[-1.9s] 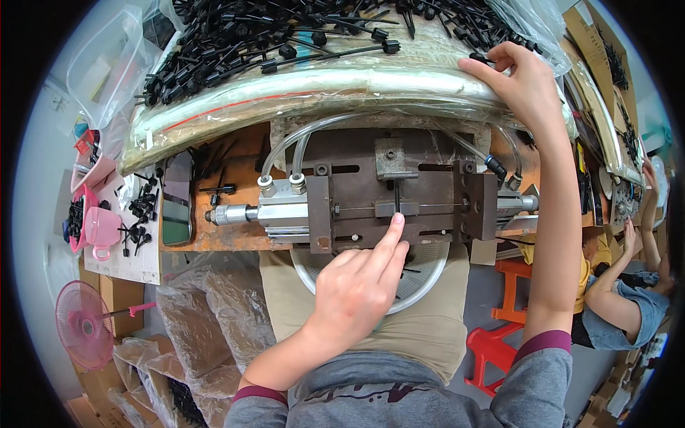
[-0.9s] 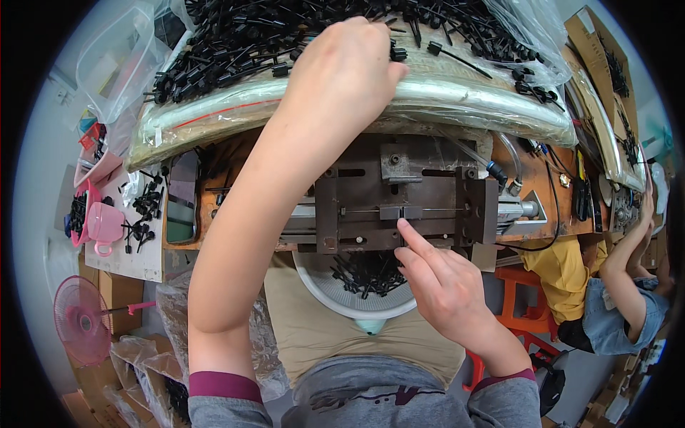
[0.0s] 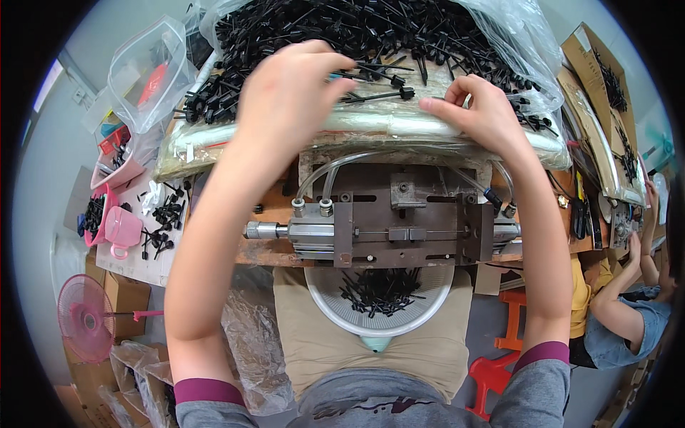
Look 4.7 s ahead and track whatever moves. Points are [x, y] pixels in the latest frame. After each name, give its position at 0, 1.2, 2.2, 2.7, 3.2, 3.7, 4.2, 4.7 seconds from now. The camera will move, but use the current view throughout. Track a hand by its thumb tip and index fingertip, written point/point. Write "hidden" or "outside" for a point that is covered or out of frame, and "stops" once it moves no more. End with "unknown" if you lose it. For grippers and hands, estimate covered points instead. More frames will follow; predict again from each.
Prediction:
black plastic stem with knob: [467, 101] [408, 227] hidden hidden hidden hidden hidden hidden
black plastic stem with knob: [383, 95] [355, 210] [406, 234] [406, 227] hidden hidden hidden hidden
bunch of black plastic stems: hidden hidden [408, 90] [490, 99] [466, 252] [504, 260] [469, 278] [464, 286]
left hand: [348, 82]/[344, 65] [368, 287]/[377, 256] [406, 292]/[406, 276] [406, 284]/[404, 268] [409, 313]/[427, 299] [399, 297]/[403, 279] [408, 288]/[409, 267] [406, 303]/[412, 280]
right hand: [429, 105]/[456, 104] [410, 284]/[413, 269] [416, 92]/[399, 73] [478, 93]/[467, 79] [445, 257]/[441, 241] [487, 258]/[507, 241] [459, 285]/[460, 259] [446, 290]/[446, 260]

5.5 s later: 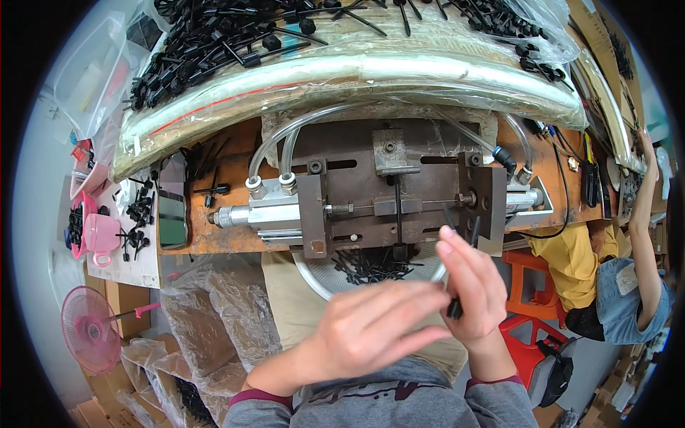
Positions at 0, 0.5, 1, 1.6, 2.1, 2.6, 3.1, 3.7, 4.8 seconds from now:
bunch of black plastic stems: [460, 267] [488, 261] [490, 255] [399, 203] [391, 218] hidden hidden hidden hidden
bunch of black plastic stems: hidden hidden hidden hidden hidden [487, 27] [407, 27] [394, 31] outside
left hand: [431, 316]/[434, 291] [398, 276]/[408, 251] [396, 265]/[402, 243] [385, 337]/[390, 322] [392, 334]/[406, 291] [388, 332]/[401, 299] [392, 333]/[404, 307] [394, 332]/[405, 308] [402, 337]/[407, 308]
right hand: [439, 275]/[443, 241] [464, 263]/[487, 237] [443, 295]/[485, 253] [403, 266]/[405, 252] [443, 142]/[455, 117] [447, 10]/[491, 6] [393, 5]/outside [421, 25]/[396, 10] outside

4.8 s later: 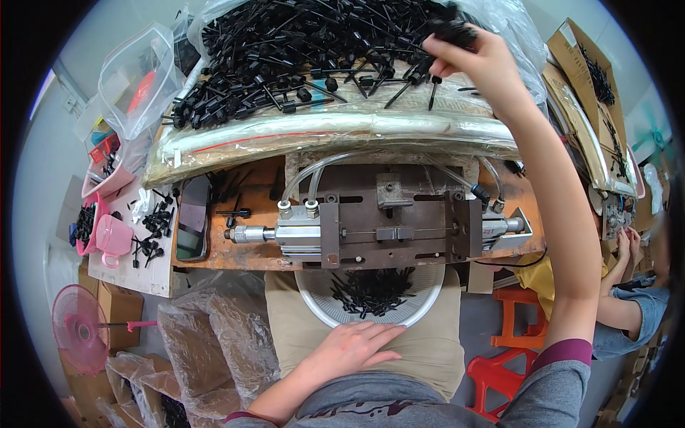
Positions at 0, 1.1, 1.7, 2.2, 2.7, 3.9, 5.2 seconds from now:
bunch of black plastic stems: [449, 34] [497, 235] [481, 290] [446, 301] [476, 298] [448, 298] [460, 291]
black plastic stem with knob: hidden [409, 281] [394, 229] [394, 243] hidden hidden hidden
left hand: [397, 355]/[401, 327] [403, 331]/[411, 307] [395, 284]/[395, 268] [416, 317]/[417, 285] [394, 292]/[401, 270] [379, 287]/[383, 275] [388, 285]/[393, 264]
right hand: [428, 46]/[428, 48] [479, 239]/[482, 227] [451, 273]/[465, 257] [434, 293]/[436, 273] [443, 281]/[467, 274] [436, 285]/[442, 272] [441, 286]/[461, 284]

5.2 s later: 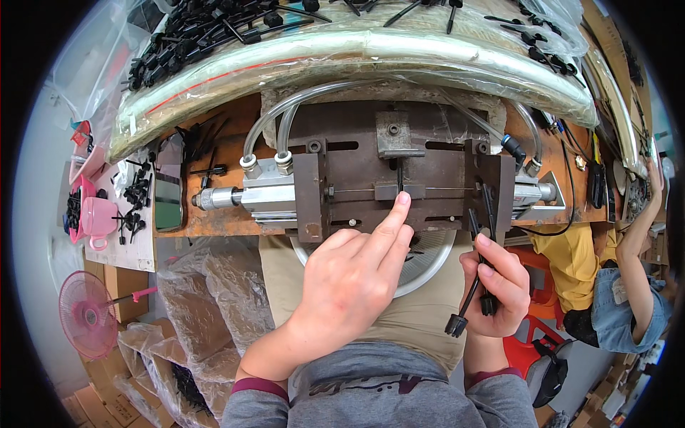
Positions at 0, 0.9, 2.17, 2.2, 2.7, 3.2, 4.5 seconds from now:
bunch of black plastic stems: [479, 273] [490, 262] [502, 249] [502, 248] [433, 226] [401, 186] hidden
black plastic stem with knob: hidden hidden [403, 184] [402, 184] [403, 200] hidden hidden
left hand: [390, 255]/[397, 229] [396, 259]/[401, 238] [395, 254]/[402, 231] [395, 254]/[402, 231] [391, 276]/[398, 253] [379, 320]/[383, 305] [393, 339]/[407, 303]
right hand: [456, 261]/[483, 268] [471, 258]/[481, 248] [448, 268]/[487, 253] [448, 267]/[485, 253] [424, 270]/[429, 252] [410, 251]/[408, 235] [446, 4]/outside

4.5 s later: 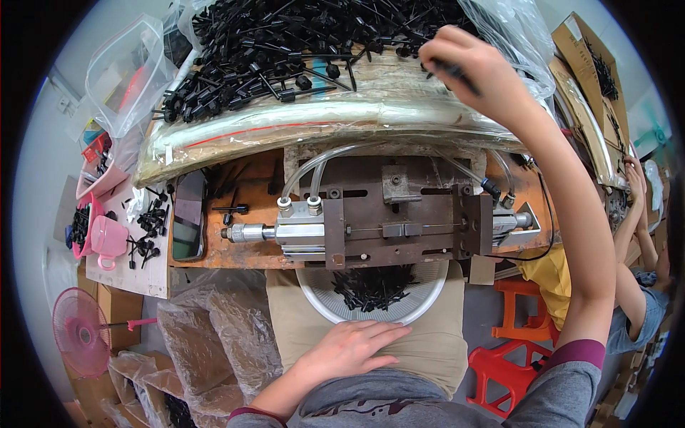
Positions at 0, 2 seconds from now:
bunch of black plastic stems: [454, 73] [479, 256]
left hand: [397, 361]/[409, 328] [415, 347]/[424, 292]
right hand: [438, 71]/[431, 59] [480, 253]/[469, 246]

